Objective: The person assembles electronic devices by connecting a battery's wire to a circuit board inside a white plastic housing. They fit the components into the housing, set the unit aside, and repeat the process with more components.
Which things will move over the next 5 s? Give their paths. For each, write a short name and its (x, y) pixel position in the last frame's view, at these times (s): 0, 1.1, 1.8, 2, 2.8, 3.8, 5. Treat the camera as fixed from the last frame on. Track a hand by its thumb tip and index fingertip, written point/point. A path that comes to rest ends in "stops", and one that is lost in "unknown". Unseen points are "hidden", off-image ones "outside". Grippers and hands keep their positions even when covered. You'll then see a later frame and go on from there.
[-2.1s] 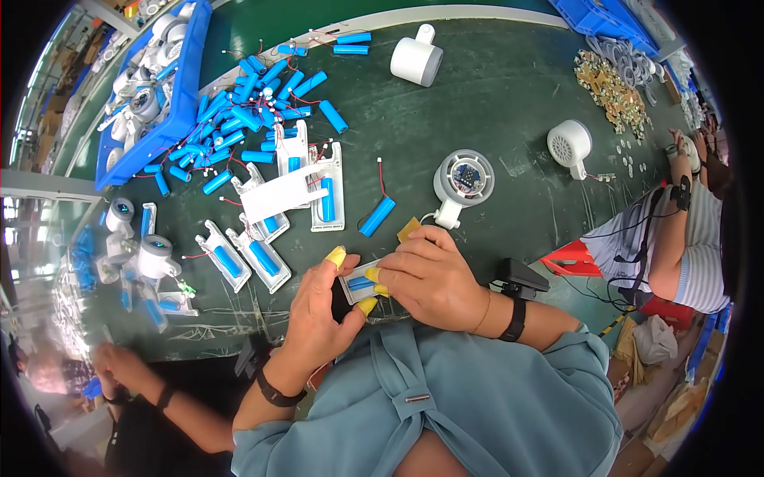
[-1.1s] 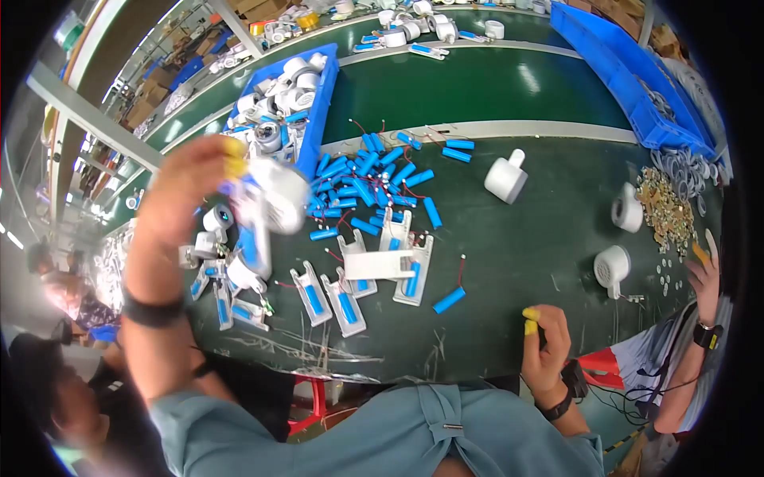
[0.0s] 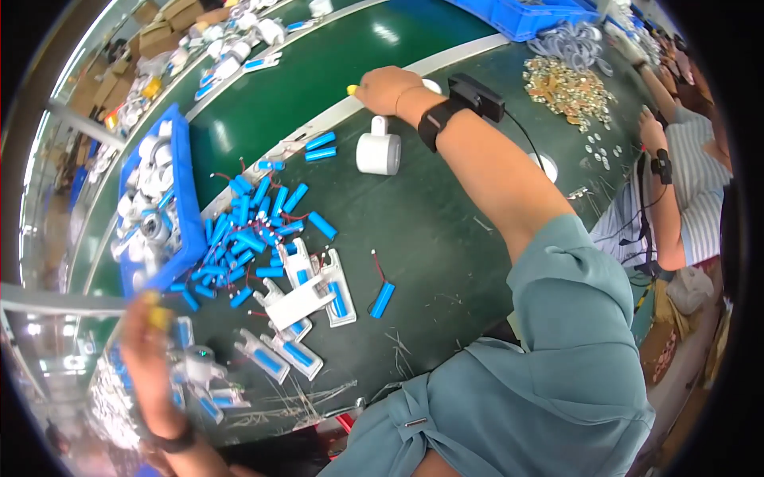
white fan head with circuit board: (378, 153) (448, 184) (449, 235) (447, 237) (432, 262) (429, 259) (407, 263)
white fan head with circuit board: (429, 89) (370, 162) stops
white handle shell with blue battery: (298, 303) (324, 320) (373, 336) (383, 332) (381, 346) (385, 361) (378, 356)
left hand: (153, 315)/(148, 294) (311, 340)/(311, 314) (363, 345)/(350, 324) (371, 330)/(367, 312) (391, 336)/(388, 320) (388, 329)/(387, 312) (379, 324)/(378, 309)
right hand: (355, 92)/(371, 91) (476, 218)/(458, 211) (444, 304)/(436, 308) (441, 307)/(433, 310) (421, 324)/(416, 324) (409, 323)/(408, 311) (419, 336)/(417, 326)

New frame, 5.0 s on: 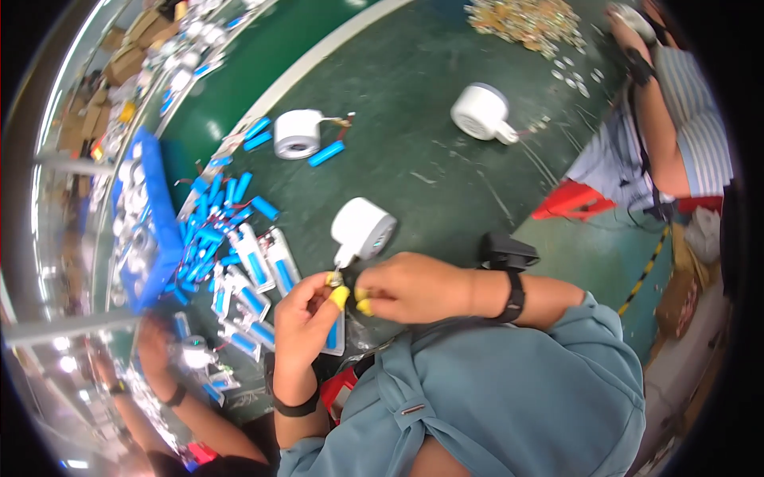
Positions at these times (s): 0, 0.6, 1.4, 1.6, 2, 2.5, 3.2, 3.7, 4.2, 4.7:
white fan head with circuit board: (363, 228) (335, 269) (163, 350) stops
white fan head with circuit board: (297, 134) (297, 134) (297, 134) (311, 126) (304, 155) (319, 231) (327, 228) (324, 233) (326, 242) (325, 227)
white handle shell with blue battery: (334, 329) (307, 336) hidden hidden hidden hidden hidden hidden hidden hidden
white handle shell with blue battery: (254, 261) (254, 261) (254, 261) (254, 261) (254, 261) (349, 327) (363, 306) (338, 296) (337, 309) hidden
blue battery with wire: (326, 153) (326, 153) (326, 153) (326, 153) (320, 179) (360, 240) stops
left hand: (336, 295)/(334, 279) (289, 310)/(295, 292) (169, 319)/(162, 311) (222, 256)/(218, 248) (228, 251)/(230, 243) (332, 328)/(334, 313) (348, 311)/(346, 297) (355, 314)/(345, 302) (348, 324)/(352, 316) (342, 307)/(334, 297)
right hand: (372, 305)/(370, 295) (403, 278)/(394, 277) (365, 176)/(356, 158) (349, 120)/(348, 108) (318, 175)/(322, 190) (366, 281)/(346, 280) (368, 295)/(361, 299) (370, 296)/(377, 310) (373, 305)/(387, 316) (360, 301)/(364, 306)

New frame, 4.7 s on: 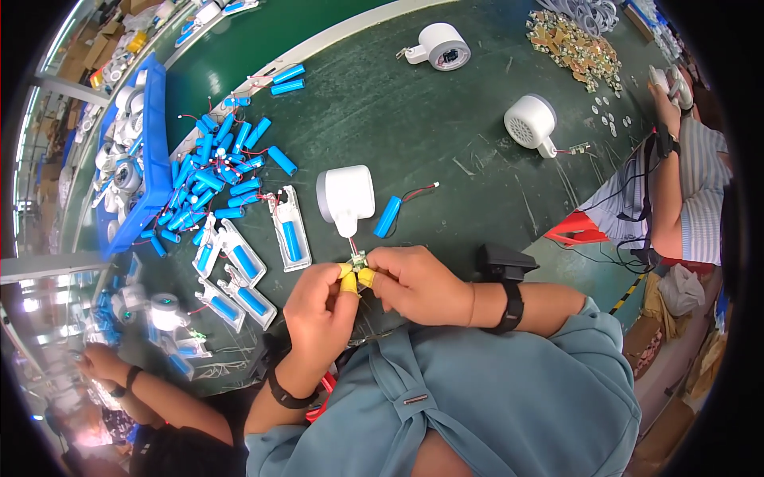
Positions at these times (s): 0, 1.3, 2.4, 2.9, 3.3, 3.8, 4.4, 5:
white fan head with circuit board: (345, 194) (349, 194) (377, 223) (341, 311) (154, 280) (133, 297) stops
white fan head with circuit board: (443, 47) (443, 47) (443, 47) (443, 47) (443, 47) (443, 47) (448, 36) (306, 198)
white handle shell with blue battery: hidden hidden (313, 293) (326, 367) (150, 322) hidden hidden hidden
white handle shell with blue battery: (290, 234) (290, 234) (290, 234) (290, 234) (290, 234) (290, 234) (290, 234) (312, 268)
left hand: (349, 284)/(345, 272) (340, 277)/(337, 255) (367, 298)/(358, 275) (304, 374)/(312, 339) (123, 320)/(131, 312) (112, 310)/(114, 313) (265, 248)/(260, 229) (284, 246)/(287, 227)
right hand: (372, 281)/(375, 287) (384, 284)/(375, 269) (382, 253)/(373, 184) (362, 336)/(329, 260) (376, 294)/(345, 257) (478, 198)/(466, 171) (404, 54)/(409, 52) (356, 242)/(352, 250)

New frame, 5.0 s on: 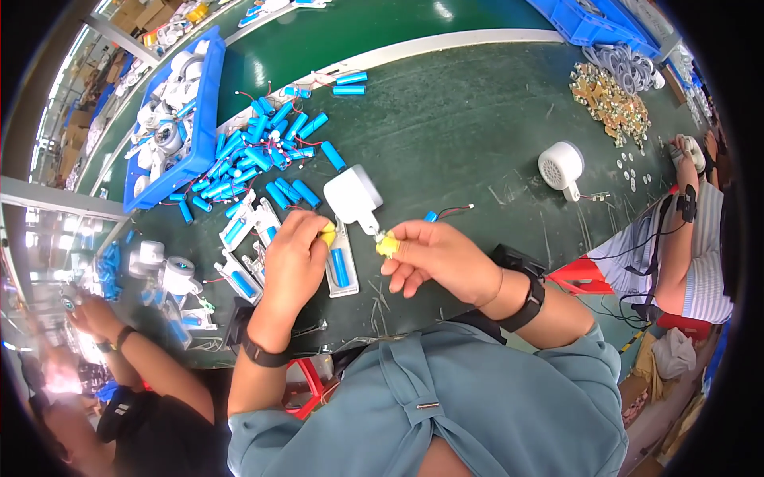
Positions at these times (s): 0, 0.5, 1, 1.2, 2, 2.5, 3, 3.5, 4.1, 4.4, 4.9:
white fan head with circuit board: (352, 194) (350, 201) (351, 201) (350, 201) (350, 202) (353, 208) (357, 205) (358, 209) (358, 210) (356, 213) (347, 233)
white handle shell with blue battery: (340, 262) (342, 286) (363, 297) (360, 294) (360, 312) (364, 309) (371, 303) (374, 308) (352, 314) (345, 315) (334, 317)
left hand: (316, 237)/(323, 220) (335, 274)/(333, 255) (355, 279)/(358, 265) (346, 280)/(352, 267) (350, 292)/(356, 280) (356, 279)/(359, 270) (360, 281)/(367, 271) (363, 295)/(368, 276) (362, 284)/(361, 269) (346, 288)/(349, 271) (318, 305)/(321, 290)
right hand: (390, 244)/(383, 252) (384, 270)/(374, 274) (387, 271)/(376, 275) (384, 269)/(375, 274) (387, 271)/(376, 272) (386, 280)/(376, 277) (388, 279)/(388, 272) (387, 277)/(383, 270) (372, 290)/(381, 283) (360, 297)/(374, 288) (362, 307)/(372, 296)

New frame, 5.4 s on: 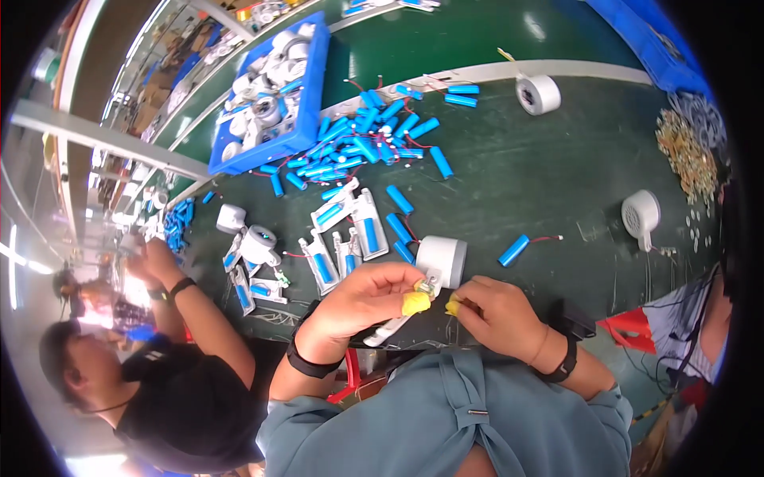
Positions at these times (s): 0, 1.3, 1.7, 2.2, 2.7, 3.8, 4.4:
white fan head with circuit board: (538, 94) (538, 94) (530, 89) (527, 85) (545, 204) (494, 222) (496, 221)
white handle shell with blue battery: (349, 258) (349, 258) (354, 277) (355, 269) (379, 293) (333, 243) (382, 298)
white handle shell with blue battery: (369, 229) (369, 229) (369, 229) (369, 229) (369, 229) (394, 223) (378, 232)
left hand: (411, 301)/(421, 286) (351, 251)/(345, 228) (351, 252)/(352, 240) (345, 268)/(345, 253) (372, 299)/(347, 259) (331, 263)/(316, 229) (380, 304)/(384, 281)
right hand: (459, 309)/(458, 302) (509, 275)/(510, 241) (525, 80)/(532, 67) (522, 56)/(519, 57) (595, 209)/(563, 184) (488, 295)/(477, 284) (492, 294)/(480, 288)

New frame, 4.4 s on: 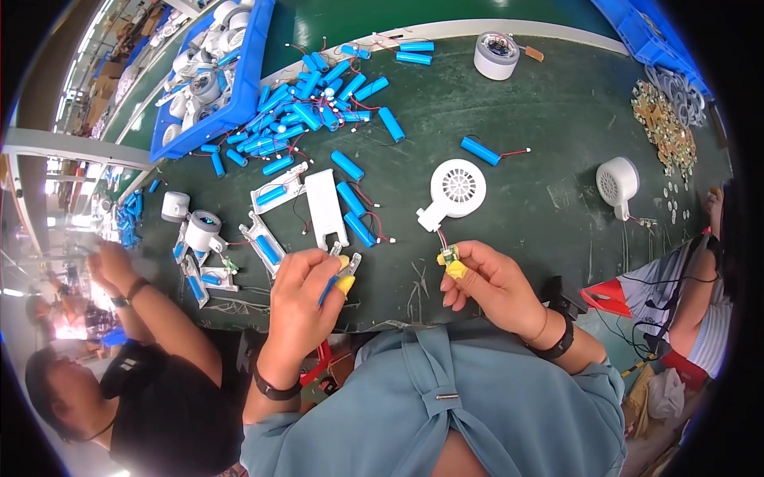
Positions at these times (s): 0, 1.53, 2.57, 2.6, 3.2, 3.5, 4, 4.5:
white fan head with circuit board: (457, 188) (453, 196) (452, 198) (453, 198) (450, 200) (446, 199) (449, 220) (473, 237)
white handle shell with blue battery: (335, 280) hidden hidden hidden hidden hidden (414, 293) (400, 321)
left hand: (335, 286)/(335, 262) (414, 277)/(420, 270) (409, 279)/(419, 267) (408, 278)/(419, 266) (419, 272)/(416, 260) (414, 270)/(410, 261) (412, 291)/(414, 280) (393, 304)/(404, 297)
right hand: (457, 270)/(443, 263) (443, 285)/(442, 280) (435, 281)/(437, 268) (434, 281)/(438, 268) (427, 282)/(438, 276) (431, 287)/(444, 269) (444, 248)/(470, 190) (444, 264)/(482, 200)

